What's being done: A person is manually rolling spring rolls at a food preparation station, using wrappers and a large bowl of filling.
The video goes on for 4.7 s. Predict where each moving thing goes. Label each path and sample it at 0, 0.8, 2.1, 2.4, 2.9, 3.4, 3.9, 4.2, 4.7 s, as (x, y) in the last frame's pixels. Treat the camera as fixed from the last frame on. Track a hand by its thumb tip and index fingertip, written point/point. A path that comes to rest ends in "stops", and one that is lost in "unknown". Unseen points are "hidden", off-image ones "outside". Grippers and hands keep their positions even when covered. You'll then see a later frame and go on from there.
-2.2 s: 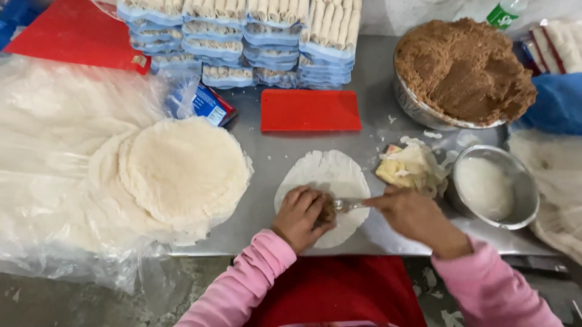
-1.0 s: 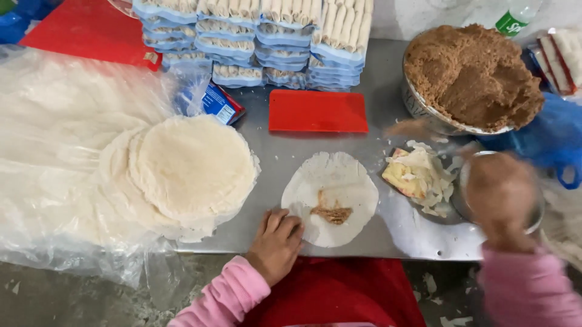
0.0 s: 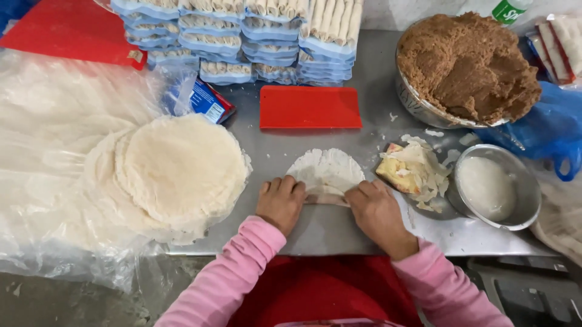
spring roll wrapper: (326, 180) (319, 208) (316, 208) (323, 206) (323, 203) (326, 196) (330, 193) (329, 187) (328, 173)
left hand: (303, 198)/(301, 191) (287, 236)/(294, 229) (328, 246)/(334, 231) (334, 253)/(335, 230) (316, 239)/(323, 228) (323, 221)/(325, 208) (325, 189)/(321, 174) (321, 189)/(319, 178) (321, 176)/(324, 164)
right hand: (346, 201)/(346, 198) (355, 229)/(343, 223) (318, 215)/(306, 184) (339, 197)/(338, 169) (330, 227)/(330, 225) (334, 213)/(333, 209) (338, 186)/(341, 186) (337, 189)/(340, 186) (337, 175)/(332, 164)

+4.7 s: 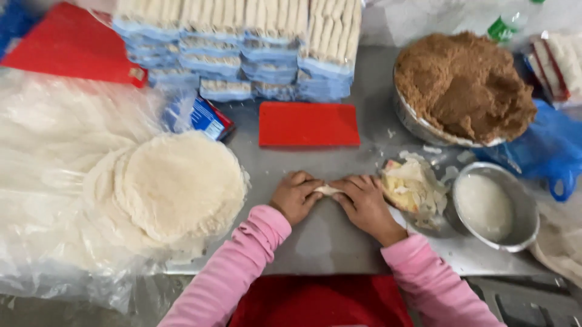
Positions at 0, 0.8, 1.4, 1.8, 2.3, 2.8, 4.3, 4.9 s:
spring roll wrapper: (326, 190) (290, 195) (282, 140) (280, 136) (281, 132) (280, 142) (274, 131) (274, 131)
left hand: (320, 192)/(323, 180) (287, 201)/(288, 179) (272, 147)/(280, 137) (272, 137)/(275, 134) (271, 139)/(275, 132) (271, 138)/(276, 138) (245, 183)/(216, 162) (153, 178)/(129, 165)
right hand: (335, 193)/(331, 181) (293, 202)/(286, 183) (282, 151)/(278, 131) (284, 133)/(281, 127) (286, 134)/(284, 125) (287, 137)/(284, 133) (308, 193)/(311, 162) (330, 233)/(332, 215)

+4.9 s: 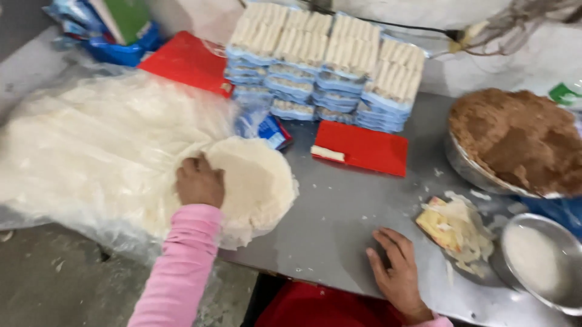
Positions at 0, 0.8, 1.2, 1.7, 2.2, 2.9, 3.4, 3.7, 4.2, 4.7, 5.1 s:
spring roll wrapper: (244, 182) (357, 215) (354, 216) (372, 213) (365, 216) (365, 221) (343, 205) (342, 202) (342, 203) (350, 213) (347, 225)
left hand: (222, 170)/(207, 155) (371, 273)/(378, 235) (365, 275)/(368, 245) (343, 222)/(337, 211) (327, 218)/(320, 206) (350, 232)/(354, 206) (328, 227)/(329, 220) (369, 236)/(374, 215) (373, 233)/(376, 212) (372, 255)/(381, 234) (369, 264)/(366, 245)
right hand: (373, 250)/(377, 233) (410, 231)/(380, 222) (397, 235)/(394, 234) (391, 207)/(385, 195) (336, 250)/(339, 235) (379, 263)/(376, 250) (414, 257)/(405, 252) (400, 252)/(390, 247) (396, 244)/(386, 240) (407, 235)/(394, 234) (382, 234)/(381, 236)

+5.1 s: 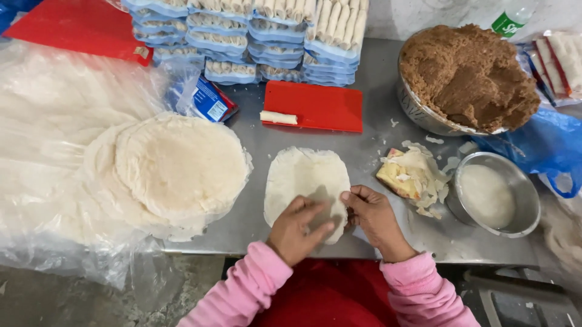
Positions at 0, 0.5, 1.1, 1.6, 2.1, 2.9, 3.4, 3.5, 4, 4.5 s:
left hand: (332, 228)/(326, 209) (325, 197)/(320, 179) (318, 195)/(318, 183) (324, 197)/(323, 182) (328, 199)/(327, 182) (332, 202)/(337, 185) (335, 200)/(324, 177) (329, 197)/(325, 178) (333, 199)/(332, 179) (326, 198)/(333, 189)

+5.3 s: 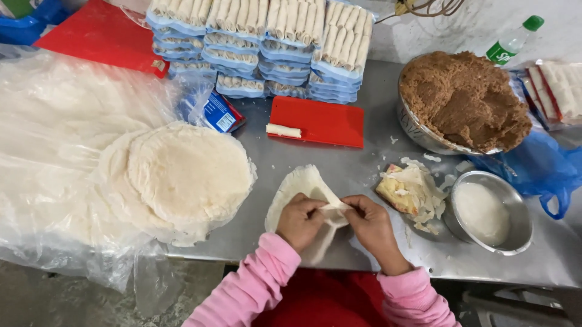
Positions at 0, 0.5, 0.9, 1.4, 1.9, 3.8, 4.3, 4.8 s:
spring roll wrapper: (306, 207) (313, 194) (324, 227) (338, 230) (343, 214) (333, 224) (324, 220) (332, 215)
left hand: (320, 210)/(326, 203) (318, 193)/(324, 185) (330, 207)/(325, 185) (329, 211)/(330, 196) (305, 186)/(309, 176) unknown
right hand: (345, 208)/(341, 199) (348, 202)/(344, 195) (340, 204)/(337, 198) (348, 202)/(344, 192) (361, 190)/(360, 190) (464, 203)/(464, 201) (323, 218)/(331, 178) (460, 170)/(465, 145)

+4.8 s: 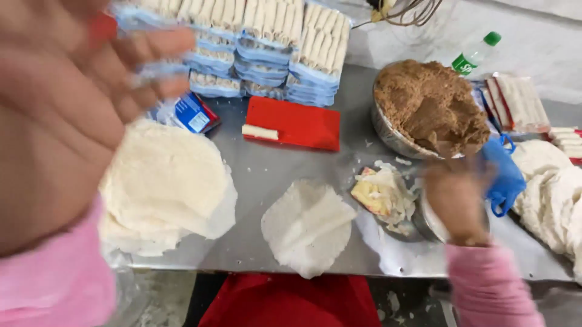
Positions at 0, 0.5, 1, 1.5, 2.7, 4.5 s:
metal spoon: (459, 163) (463, 136) (459, 137) (448, 148) (475, 140) (471, 159)
spring roll wrapper: (307, 227) (307, 228) (307, 224) (310, 228) (307, 227) (324, 202)
left hand: (86, 20)/(144, 6) (294, 297)/(305, 265) (302, 281)/(314, 265) (291, 288)/(297, 261) (294, 274)/(293, 239) (303, 201)/(302, 185)
right hand: (427, 177)/(431, 153) (464, 152)/(479, 154) (490, 151)/(477, 145) (480, 158)/(468, 152) (498, 160)/(485, 152) (346, 187)/(341, 183)

